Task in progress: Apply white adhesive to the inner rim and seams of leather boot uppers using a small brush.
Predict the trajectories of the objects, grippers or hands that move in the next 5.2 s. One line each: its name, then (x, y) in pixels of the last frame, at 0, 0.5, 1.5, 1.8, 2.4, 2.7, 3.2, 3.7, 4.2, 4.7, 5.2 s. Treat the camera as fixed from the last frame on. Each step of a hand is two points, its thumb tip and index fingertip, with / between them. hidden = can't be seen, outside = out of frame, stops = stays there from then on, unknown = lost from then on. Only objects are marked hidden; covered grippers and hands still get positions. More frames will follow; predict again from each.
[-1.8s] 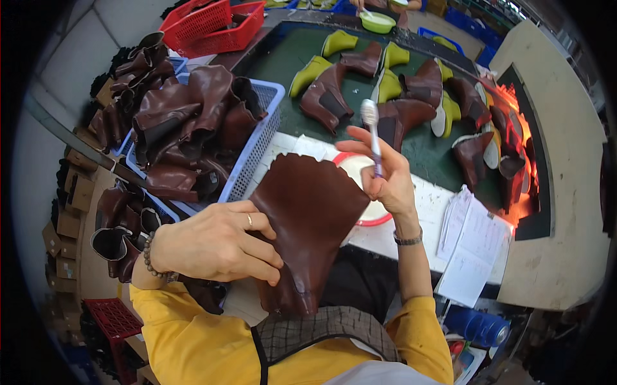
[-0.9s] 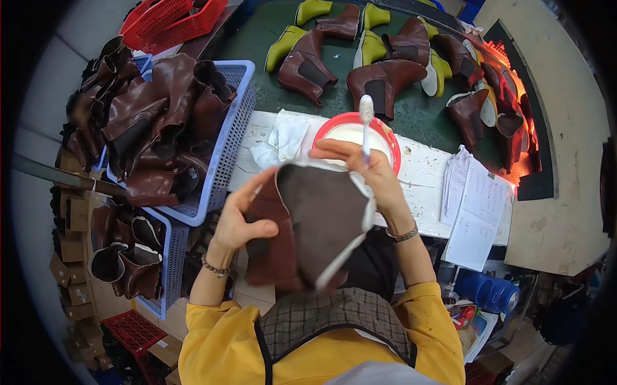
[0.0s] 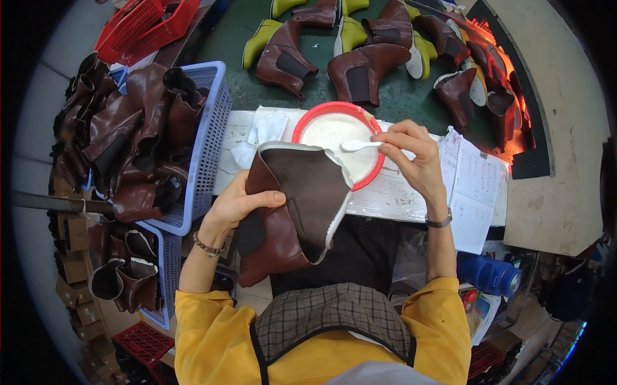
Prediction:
small white and purple brush: (368, 145) (350, 169) (382, 147) (380, 145) (367, 138) (365, 159) (330, 195) (376, 136) (375, 154) (372, 149) (344, 143)
brown leather boot upper: (292, 207) (265, 176) (253, 159) (261, 165) (289, 160) (280, 136) (287, 103) (278, 188) (266, 187) (250, 161) (287, 206)
left hand: (281, 192)/(283, 179) (247, 171)/(242, 145) (249, 202)/(225, 158) (251, 215)/(223, 182) (278, 230)/(212, 190) (282, 202)/(213, 174) (268, 153)/(229, 137) (227, 208)/(211, 173) (213, 211)/(196, 178) (206, 200)/(188, 181) (226, 194)/(218, 167)
right hand: (380, 148)/(380, 138) (360, 175)/(358, 163) (391, 155)/(393, 149) (389, 151)/(390, 145) (379, 146)/(382, 135) (375, 167)/(378, 157) (351, 196)/(351, 185) (392, 141)/(395, 137) (387, 160)/(390, 149) (383, 160)/(385, 151) (366, 144)/(366, 135)

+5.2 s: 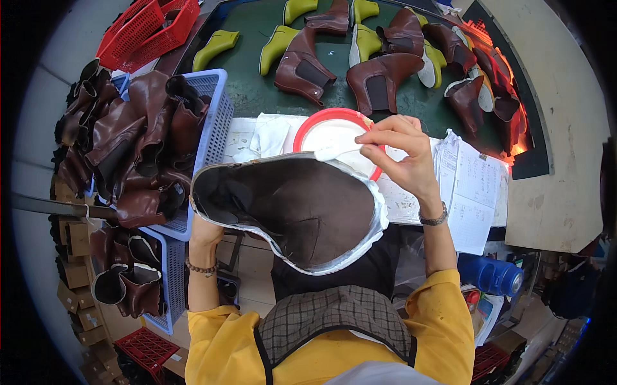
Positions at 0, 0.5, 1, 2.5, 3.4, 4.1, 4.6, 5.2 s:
small white and purple brush: (347, 150) (343, 156) (341, 158) (417, 131) (415, 128) stops
brown leather boot upper: (291, 212) (307, 223) (323, 222) (274, 49) (261, 31) stops
brown leather boot upper: (116, 138) (116, 138) (116, 138) (116, 138) (116, 138) (116, 138) (93, 140) (109, 154)
left hand: (230, 200)/(222, 173) (244, 203)/(243, 173) (265, 198)/(263, 173) (265, 71)/(259, 52) (118, 204)/(113, 191) (111, 165)/(96, 136) (87, 147)/(79, 143) (94, 157)/(84, 155)
right hand: (368, 151)/(368, 141) (364, 152)/(361, 146) (359, 155)/(358, 144) (415, 141)/(409, 147) (416, 136)/(407, 142) (411, 140)/(403, 142) stops

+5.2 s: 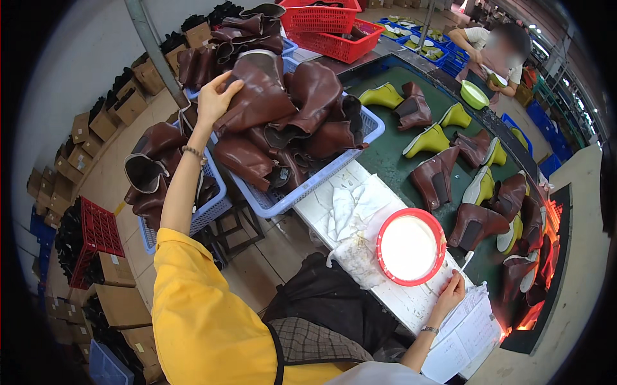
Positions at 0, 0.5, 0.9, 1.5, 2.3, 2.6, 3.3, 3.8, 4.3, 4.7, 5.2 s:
small white and purple brush: (464, 266) (463, 265) (463, 264) (467, 260) (439, 260) (436, 258) (423, 261) (429, 265) (432, 264) (438, 259) (419, 264)
brown leather boot upper: (147, 178) (147, 178) (141, 178) (293, 203) (348, 269) (352, 262) (359, 251) (366, 195) (360, 194) (376, 211) (399, 208)
left hand: (239, 83)/(231, 71) (125, 182)/(117, 160) (130, 184)/(122, 162) (271, 215)/(290, 204) (354, 265)/(366, 248) (361, 253)/(369, 242) (371, 232)/(380, 215) (368, 201)/(360, 157) (330, 224)/(343, 174) (328, 232)/(342, 197) (357, 246)/(347, 202)
right hand: (458, 274)/(451, 272) (457, 275)/(451, 272) (457, 273)/(450, 271) (462, 271)/(455, 266) (435, 269)/(442, 266) (440, 269)/(444, 265) (427, 267)/(432, 263) (435, 270)/(439, 269) (435, 274)/(438, 272) (441, 267)/(445, 261) (422, 273)/(429, 266)

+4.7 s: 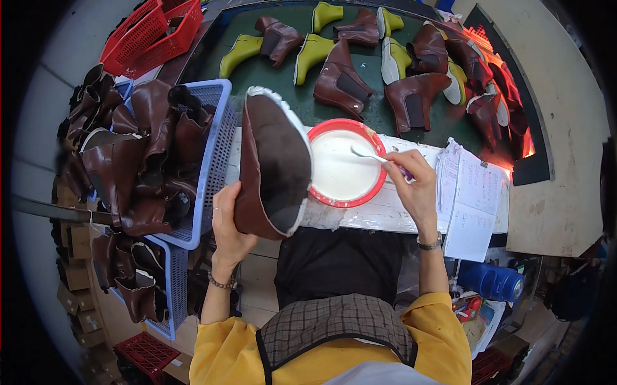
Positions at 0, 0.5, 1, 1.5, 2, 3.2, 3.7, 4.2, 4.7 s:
small white and purple brush: (378, 159) (359, 180) (350, 193) (385, 150) (352, 169) (363, 171) (308, 180) (380, 165) (356, 158)
brown leather boot upper: (274, 166) (290, 148) (308, 128) (278, 180) (294, 223) (333, 218) (358, 252) (306, 207) (293, 118)
left hand: (257, 213)/(236, 180) (285, 210)/(234, 186) (283, 176)/(262, 158) (238, 212)/(222, 185) (240, 216)/(235, 188) (270, 250)/(284, 235) (293, 266)/(315, 257) (255, 234)/(258, 200) (277, 175)/(239, 145)
right hand: (388, 165)/(388, 156) (370, 186)/(370, 176) (368, 198)/(367, 188) (395, 157)/(396, 152) (373, 169)/(373, 158) (373, 170)/(371, 161) (329, 172)/(326, 161) (387, 167)/(387, 159) (375, 168)/(374, 155)

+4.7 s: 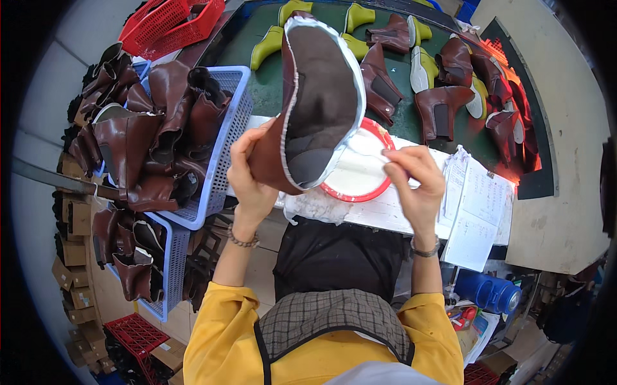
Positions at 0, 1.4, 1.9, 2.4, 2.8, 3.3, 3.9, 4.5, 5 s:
small white and purple brush: (374, 154) (423, 152) (424, 158) (428, 155) (427, 152) (437, 148) (370, 159) (379, 151) (362, 180)
brown leather boot upper: (310, 111) (275, 86) (275, 86) (293, 72) (286, 71) stops
brown leather boot upper: (125, 143) (125, 143) (125, 143) (125, 143) (125, 143) (73, 140) (301, 230) (296, 216) (280, 184)
left hand: (293, 162)/(260, 127) (311, 41)/(291, 30) (317, 21)/(313, 1) (288, 100)/(266, 78) (144, 127)/(107, 111) (102, 171)/(68, 163) (236, 247)/(271, 199) (278, 191)/(280, 177) (258, 168)/(256, 140)
right hand: (391, 166)/(391, 153) (420, 165)/(417, 166) (423, 171)/(420, 169) (424, 166)/(420, 164) (425, 163)/(421, 163) (437, 155)/(429, 154) (341, 182)/(337, 182) (392, 160)/(391, 155) (376, 179)/(377, 170)

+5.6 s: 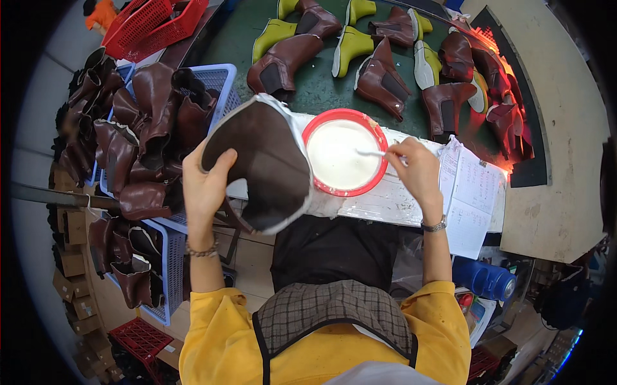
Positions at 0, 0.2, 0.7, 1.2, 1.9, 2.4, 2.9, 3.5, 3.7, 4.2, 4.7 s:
small white and purple brush: (378, 154) (377, 158) (380, 158) (358, 157) (350, 163) (351, 171) (351, 152) (340, 156) (340, 161) (369, 150) (415, 134)
brown leather boot upper: (260, 164) (257, 144) (262, 136) (270, 140) (298, 120) (297, 115) (289, 202) (318, 221) (330, 219) (317, 203) (276, 91)
left hand: (231, 154)/(231, 135) (254, 148)/(227, 121) (260, 179)/(231, 144) (266, 192)/(240, 177) (289, 180)/(253, 167) (271, 161)/(247, 137) (224, 202)/(222, 169) (244, 201)/(260, 179) (267, 233)/(287, 192) (250, 200)/(252, 173) (261, 134)/(256, 103)
right hand: (388, 153)/(390, 151) (387, 162)/(389, 159) (390, 163)/(392, 160) (370, 162)/(371, 157) (364, 170)/(367, 160) (367, 176)/(366, 170) (373, 152)/(374, 144) (362, 152)/(359, 145) (361, 155)/(358, 147) (380, 151)/(378, 143) (415, 138)/(410, 140)

